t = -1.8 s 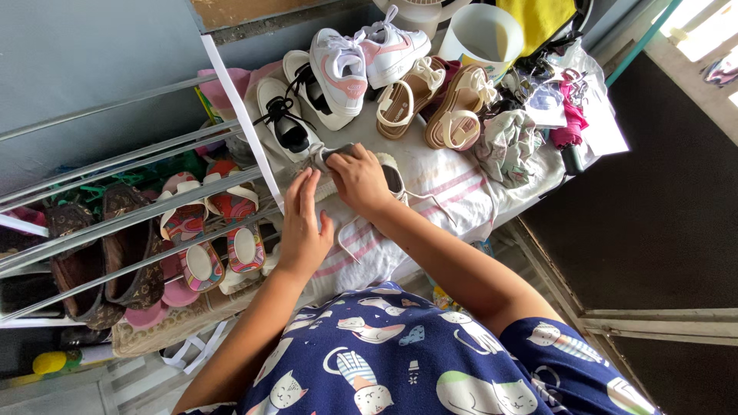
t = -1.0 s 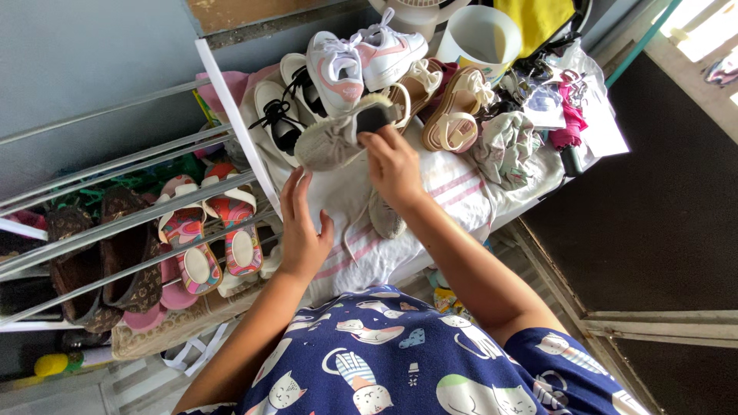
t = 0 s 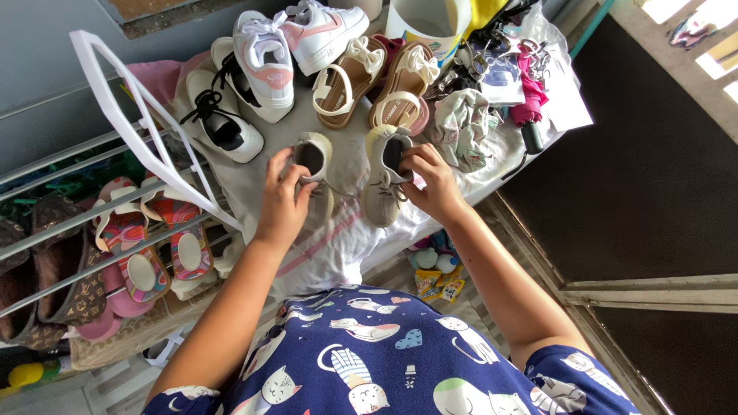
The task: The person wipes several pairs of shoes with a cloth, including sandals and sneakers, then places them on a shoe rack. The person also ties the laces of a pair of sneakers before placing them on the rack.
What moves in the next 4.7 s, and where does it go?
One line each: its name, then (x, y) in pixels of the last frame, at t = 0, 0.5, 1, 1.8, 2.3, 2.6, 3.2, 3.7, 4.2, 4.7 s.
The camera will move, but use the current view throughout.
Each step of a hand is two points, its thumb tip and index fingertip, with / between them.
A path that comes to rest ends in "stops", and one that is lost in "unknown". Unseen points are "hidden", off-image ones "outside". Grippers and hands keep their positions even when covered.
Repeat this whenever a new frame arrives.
small grey-beige knit sneaker: (385, 175) (370, 176) (370, 171) (383, 164) (383, 166) (375, 170) stops
left hand: (313, 183)/(307, 174) (336, 208)/(346, 182) (341, 211)/(338, 204) (376, 184)/(371, 174) (346, 187)/(340, 181) (337, 194)/(334, 197) (368, 196)/(365, 185) (365, 190)/(364, 180) (365, 179)/(363, 173) (361, 191)/(358, 201)
right hand: (406, 184)/(404, 170) (392, 181)/(385, 168) (385, 178)/(379, 166) (391, 194)/(397, 186) (448, 184)/(451, 187) (432, 186)/(435, 188) (384, 187)/(382, 178) (382, 188)/(383, 174) (393, 177)/(396, 171) (409, 166)/(409, 164)

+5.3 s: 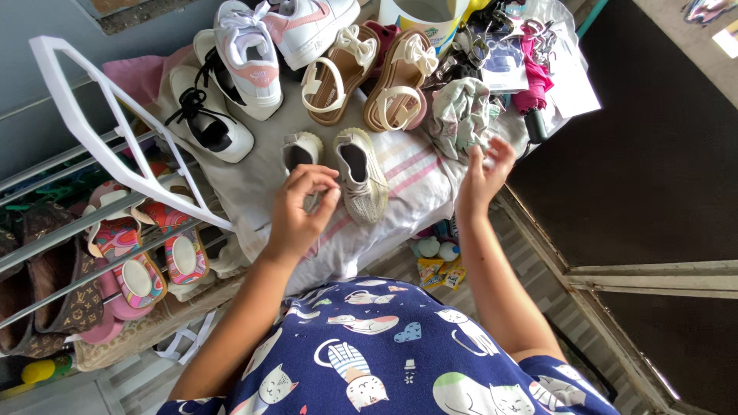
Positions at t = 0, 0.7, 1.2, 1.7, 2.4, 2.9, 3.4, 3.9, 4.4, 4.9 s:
small grey-beige knit sneaker: (361, 175) (363, 184) (355, 176) (352, 171) (352, 189) (356, 183) (356, 179) (364, 144) (360, 145) (351, 148)
pale green patterned cloth: (461, 118) (493, 113) (411, 181) (407, 178) (373, 157) (403, 200) (389, 209) (434, 209) (434, 203) (448, 210)
left hand: (336, 190)/(334, 185) (363, 191)/(353, 184) (355, 184)/(360, 172) (352, 185)/(361, 170) (340, 193)/(349, 182) (335, 198)/(350, 180) (340, 193)/(353, 179) (353, 159)/(354, 154) (343, 167)/(350, 147) (297, 190)/(298, 170)
right hand: (472, 146)/(491, 138) (498, 134)/(520, 114) (398, 220)/(373, 192) (391, 223)/(364, 204) (365, 195)/(344, 162) (415, 220)/(399, 199) (402, 244)/(385, 220) (448, 216)/(445, 196) (460, 209)/(450, 191) (467, 208)/(470, 182)

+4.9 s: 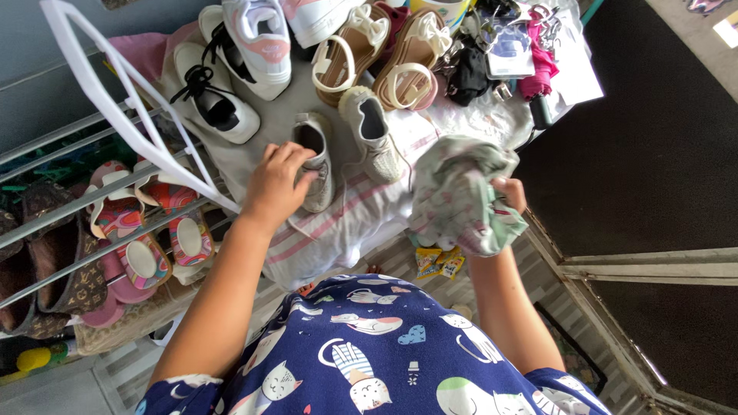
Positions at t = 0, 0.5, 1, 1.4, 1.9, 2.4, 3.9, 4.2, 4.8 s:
small grey-beige knit sneaker: (314, 163) (294, 170) (286, 180) (265, 185) (263, 184) (271, 186) (318, 194) stops
pale green patterned cloth: (465, 196) (329, 195) (327, 224) (315, 225) (310, 212) (309, 194) (461, 108) (449, 116) (463, 125)
left hand: (311, 176)/(313, 155) (299, 168)/(305, 163) (288, 168)/(293, 160) (281, 204)/(262, 189) (273, 201)/(261, 181) (291, 223)/(287, 220) (421, 217)/(431, 202) (393, 223)/(401, 208) (295, 187)/(284, 171)
right hand: (482, 195)/(485, 170) (330, 218)/(311, 170) (335, 239)/(316, 209) (315, 230)/(293, 205) (310, 234)/(297, 202) (265, 197)/(255, 177) (470, 130)/(474, 111) (441, 151)/(444, 121) (425, 168)/(417, 157)

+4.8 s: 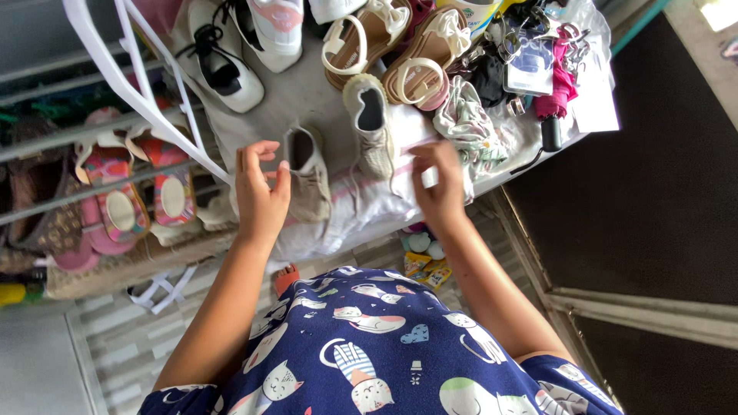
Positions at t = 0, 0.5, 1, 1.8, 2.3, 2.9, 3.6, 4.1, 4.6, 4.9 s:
small grey-beige knit sneaker: (306, 173) (299, 176) (299, 154) (302, 145) (302, 145) (302, 145) (298, 142) (300, 145) (305, 149) (305, 148)
left hand: (285, 163)/(275, 145) (296, 161)/(288, 167) (292, 138)/(290, 143) (283, 151)/(294, 157) (305, 166)/(310, 168) (308, 175)/(305, 167) (301, 164)/(304, 162) (297, 160)/(300, 161) (281, 154)/(279, 145) (285, 159)/(283, 157)
right hand: (419, 166)/(412, 153) (316, 195)/(294, 156) (324, 164)/(317, 145) (348, 161)/(341, 171) (313, 187)/(314, 191) (347, 189)/(342, 178) (315, 175)/(303, 156) (320, 164)/(311, 150) (360, 162)/(369, 169) (353, 169)/(362, 161)

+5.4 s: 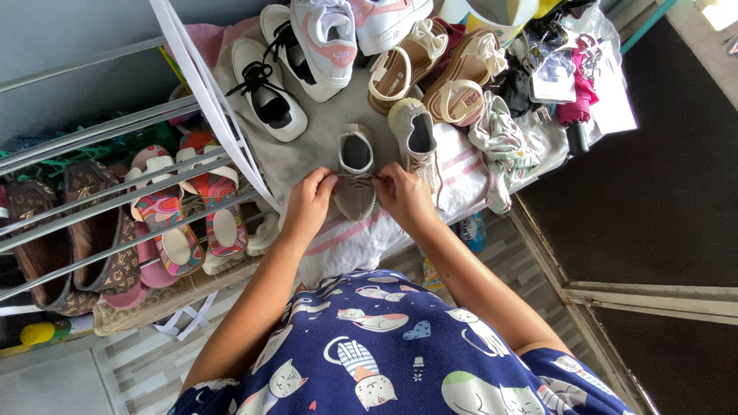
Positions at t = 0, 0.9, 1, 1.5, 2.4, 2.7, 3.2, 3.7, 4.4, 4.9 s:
left hand: (334, 177)/(334, 178) (347, 176)/(355, 169) (346, 173)/(354, 166) (354, 177)/(359, 169) (354, 173)/(361, 172) (360, 184)/(361, 168) (353, 182)/(360, 171) (351, 179)/(353, 172) (348, 186)/(355, 176) (352, 190)/(355, 184)
right hand: (375, 182)/(383, 176) (385, 184)/(386, 177) (382, 183)/(382, 176) (353, 180)/(346, 171) (372, 173)/(365, 165) (378, 173)/(383, 167) (370, 172)/(370, 171) (361, 190)/(363, 183) (364, 187)/(359, 167) (370, 192)/(368, 177)

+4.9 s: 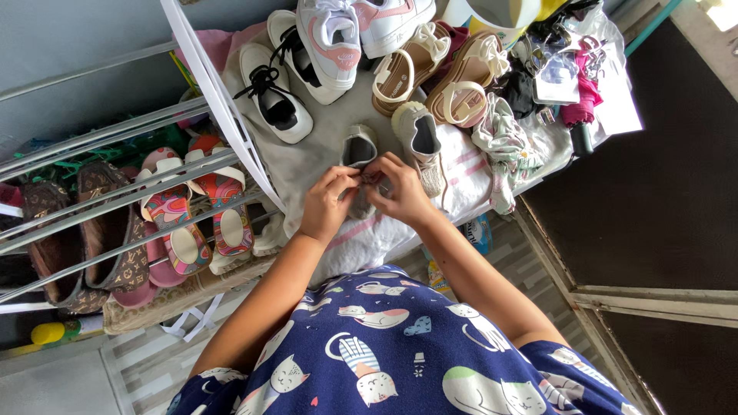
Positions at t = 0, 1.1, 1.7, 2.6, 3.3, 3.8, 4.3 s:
small grey-beige knit sneaker: (360, 168) (358, 167) (359, 169) (356, 171) (326, 192) (318, 181) (318, 181)
left hand: (354, 189)/(357, 182) (343, 177)/(344, 170) (335, 177)/(329, 175) (333, 170)/(327, 158) (312, 203)/(302, 173) (369, 186)/(360, 144) (430, 163)/(422, 120)
right hand: (371, 190)/(370, 175) (363, 187)/(359, 168) (362, 171)/(362, 162) (375, 180)/(375, 163) (339, 212)/(335, 176) (420, 162)/(421, 146) (430, 179)/(445, 147)

